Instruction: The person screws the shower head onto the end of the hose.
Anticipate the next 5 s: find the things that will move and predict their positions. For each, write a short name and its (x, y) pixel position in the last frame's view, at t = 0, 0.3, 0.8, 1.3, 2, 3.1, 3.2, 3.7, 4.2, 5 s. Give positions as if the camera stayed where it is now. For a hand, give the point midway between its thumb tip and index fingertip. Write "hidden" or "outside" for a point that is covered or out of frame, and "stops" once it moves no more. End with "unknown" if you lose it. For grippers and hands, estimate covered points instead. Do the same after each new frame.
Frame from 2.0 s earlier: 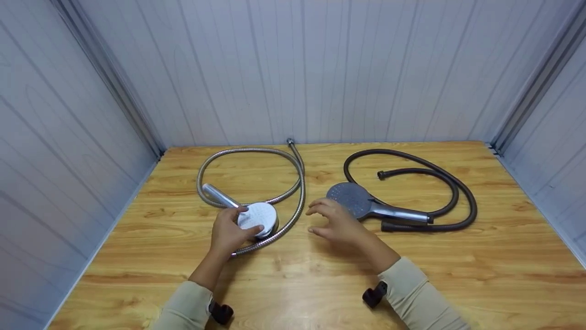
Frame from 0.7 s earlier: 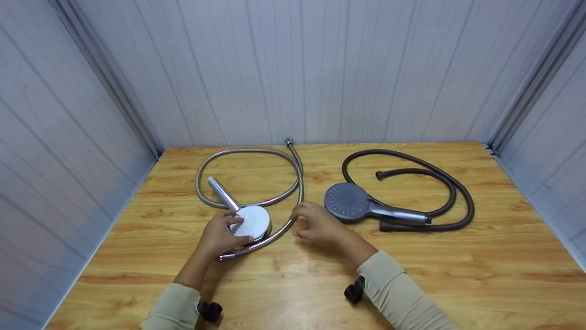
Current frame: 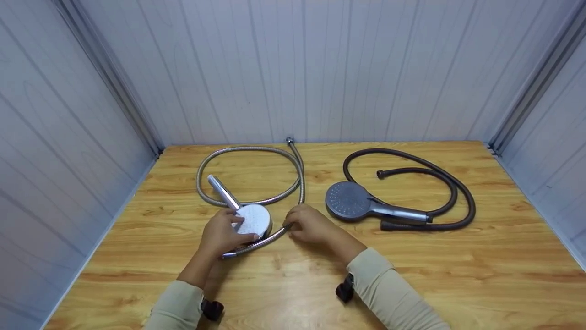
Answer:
chrome shower head with white face: (242, 214) (238, 215) (236, 216) (231, 219) (233, 220) (237, 220) stops
left hand: (247, 226) (242, 228) (238, 231) (232, 237) (234, 231) (243, 235) (243, 236) (240, 240) (243, 221) (245, 210)
right hand: (284, 229) (287, 228) (292, 226) (296, 225) (291, 230) (286, 238) (286, 237) (288, 238) (278, 243) (268, 250)

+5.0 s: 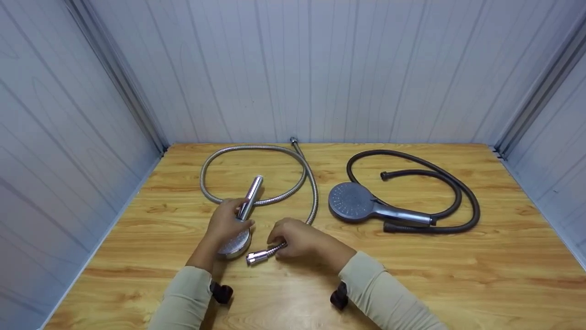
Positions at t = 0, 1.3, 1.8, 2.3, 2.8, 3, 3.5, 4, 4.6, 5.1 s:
chrome shower head with white face: (242, 220) (234, 224) (233, 224) (233, 224) (232, 223) (229, 224) (226, 223) (220, 223) (216, 224) (215, 224)
left hand: (248, 209) (244, 213) (246, 212) (246, 210) (244, 211) (244, 213) (240, 213) (235, 216) (231, 219) (230, 221)
right hand: (270, 249) (271, 247) (264, 248) (260, 249) (265, 244) (267, 242) (271, 235) (276, 229) (277, 226) (279, 222)

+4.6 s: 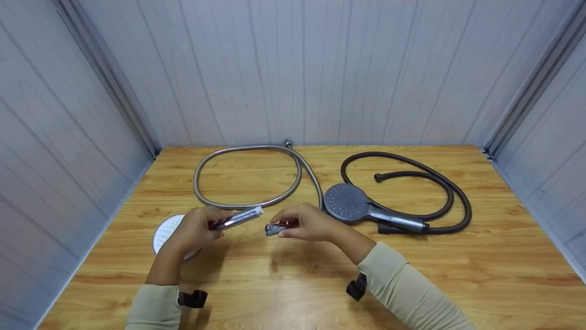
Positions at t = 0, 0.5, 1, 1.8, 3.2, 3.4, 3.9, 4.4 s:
left hand: (226, 222) (225, 224) (225, 227) (233, 227) (239, 229) stops
right hand: (272, 229) (274, 225) (276, 222) (280, 215) (281, 221) stops

